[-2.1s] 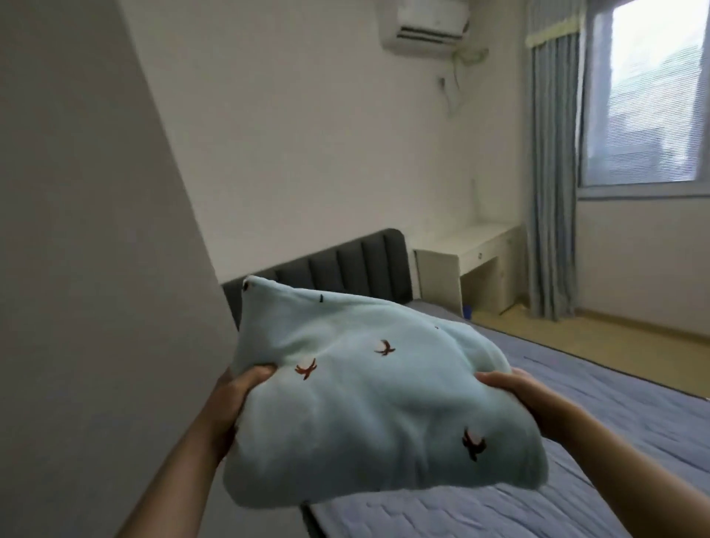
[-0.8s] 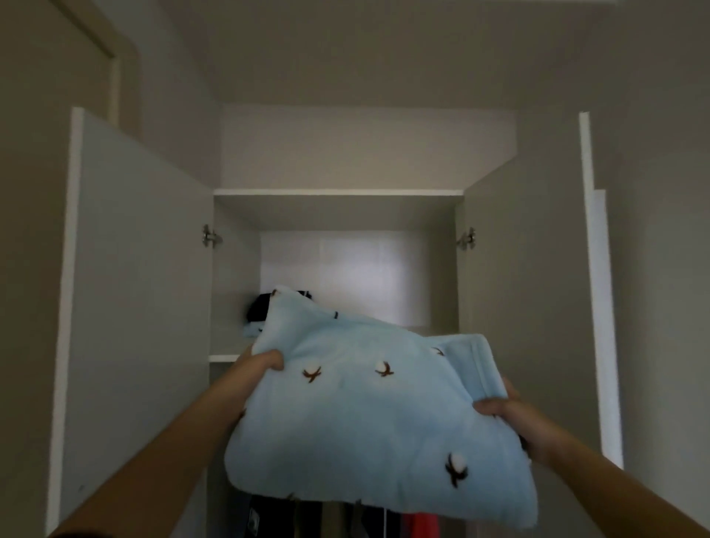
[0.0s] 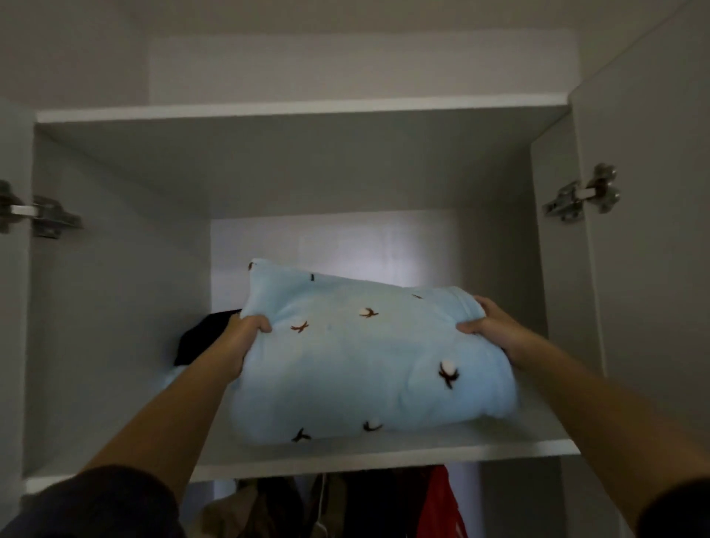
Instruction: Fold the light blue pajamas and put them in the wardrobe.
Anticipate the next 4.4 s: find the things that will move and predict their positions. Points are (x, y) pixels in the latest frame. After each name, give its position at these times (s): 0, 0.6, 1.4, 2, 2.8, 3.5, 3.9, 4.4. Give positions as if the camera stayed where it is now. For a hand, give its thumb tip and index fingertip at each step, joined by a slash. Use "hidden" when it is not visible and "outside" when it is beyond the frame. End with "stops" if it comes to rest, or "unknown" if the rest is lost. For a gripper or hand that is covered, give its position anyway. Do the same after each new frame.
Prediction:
light blue patterned pajamas: (368, 361) (361, 382) (348, 361) (356, 367) (354, 357) (349, 353) (346, 351) (332, 373)
left hand: (266, 331)/(271, 321) (331, 384)/(335, 344) (335, 352)/(319, 339) (320, 340)/(308, 336) (336, 334)/(326, 342) (314, 378)/(325, 337) (329, 361)/(332, 328) (549, 437)/(555, 390)
right hand: (457, 330)/(463, 302) (380, 367)/(376, 353) (352, 341)/(356, 339) (392, 343)/(404, 344) (382, 331)/(389, 342) (412, 366)/(410, 346) (417, 363)/(415, 335) (681, 508)/(621, 416)

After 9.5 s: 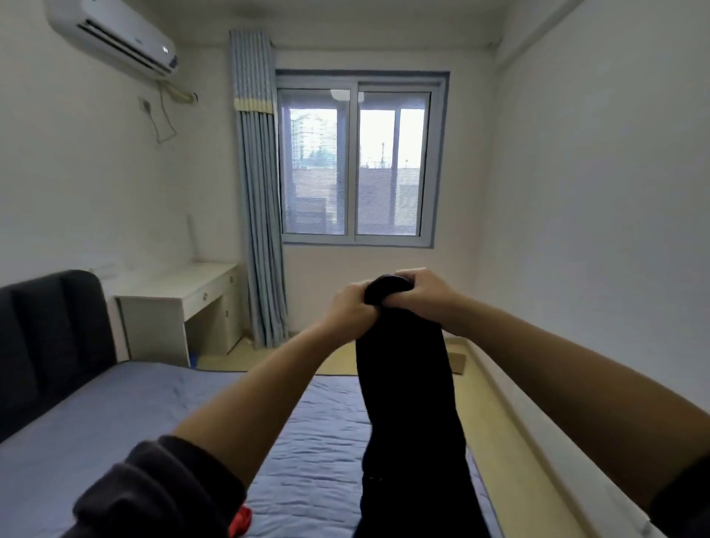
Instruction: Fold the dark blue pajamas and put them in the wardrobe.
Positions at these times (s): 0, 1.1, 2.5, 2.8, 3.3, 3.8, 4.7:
dark blue velvet pajama top: (410, 427) (393, 426) (281, 448) (304, 445) (367, 429) (361, 431) (372, 431)
left hand: (374, 312)/(390, 291) (345, 312)/(350, 315) (203, 306)/(221, 292) (197, 406)/(230, 373) (334, 311)/(325, 305) (283, 330)/(284, 318) (245, 291)/(251, 308)
right hand: (379, 302)/(380, 296) (438, 356)/(434, 354) (346, 360)/(340, 356) (331, 323)/(327, 312) (405, 367)/(410, 369) (466, 336)/(463, 346) (493, 325)/(492, 336)

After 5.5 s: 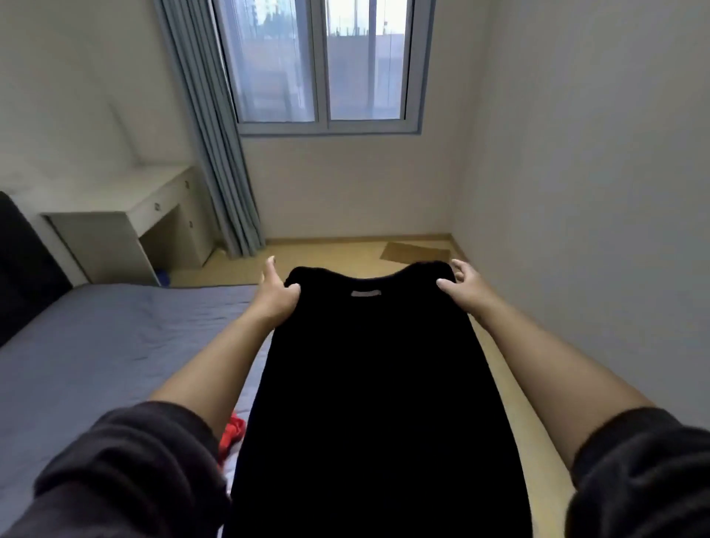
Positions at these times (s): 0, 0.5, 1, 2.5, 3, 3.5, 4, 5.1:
dark blue velvet pajama top: (375, 416) (367, 480) (368, 484) outside outside (324, 520) (317, 506) outside
left hand: (294, 285)/(275, 260) outside outside outside outside outside (105, 537)/outside outside
right hand: (437, 281)/(447, 265) outside/(414, 537) outside outside outside/(299, 517) outside/(224, 537) (216, 528)/(222, 502) outside

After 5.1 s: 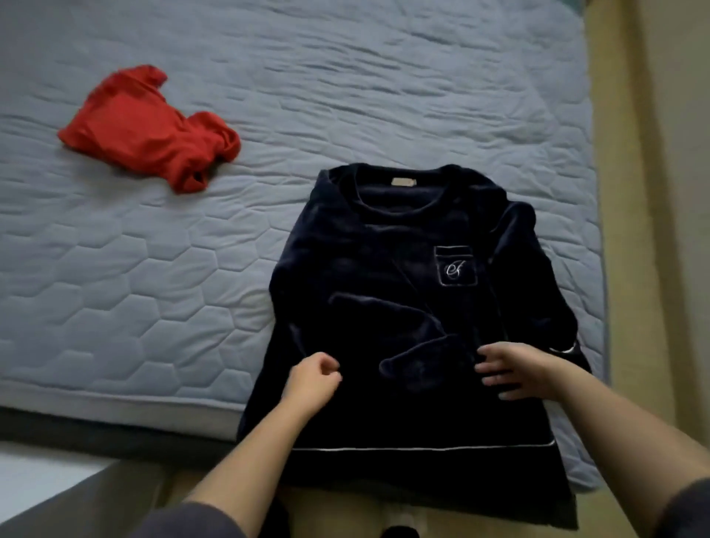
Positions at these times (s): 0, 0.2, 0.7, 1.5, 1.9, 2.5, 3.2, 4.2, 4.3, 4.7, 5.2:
dark blue velvet pajama top: (408, 333) (406, 328) (384, 322) (390, 322) (407, 325) (412, 318) (521, 278) (543, 231) (509, 206) (534, 222) (537, 230)
left hand: (337, 374)/(341, 366) (270, 402)/(251, 388) (235, 428)/(228, 435) (245, 470)/(221, 469) (335, 471)/(322, 477) (478, 364)/(484, 372) (595, 271)/(592, 271) (533, 184)/(532, 174) (527, 193)/(516, 174) (572, 213)/(547, 196) (573, 243)/(546, 228)
right hand: (481, 352)/(473, 356) (449, 370)/(450, 367) (450, 361)/(462, 334) (497, 438)/(519, 415) (552, 495)/(555, 498) (563, 356)/(584, 370) outside (640, 249)/(639, 245) (651, 265)/(635, 262) (684, 246)/(672, 251) outside/(704, 252)

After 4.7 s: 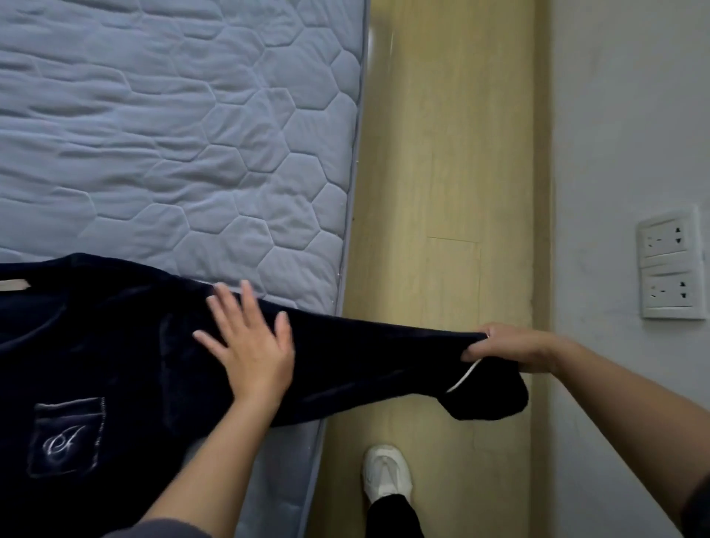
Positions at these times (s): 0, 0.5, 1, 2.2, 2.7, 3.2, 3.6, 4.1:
dark blue velvet pajama top: (83, 410) (93, 422) outside outside outside outside outside outside
left hand: (282, 316)/(246, 287) (282, 368)/(246, 341) (208, 451)/(257, 422) (129, 454)/(135, 447) (170, 424)/(178, 436) (76, 499)/(92, 496) outside outside
right hand: (461, 361)/(456, 358) (530, 367)/(511, 356) (291, 411)/(234, 452) (115, 328)/(106, 292) (155, 288)/(166, 281) (133, 311)/(123, 283) outside outside

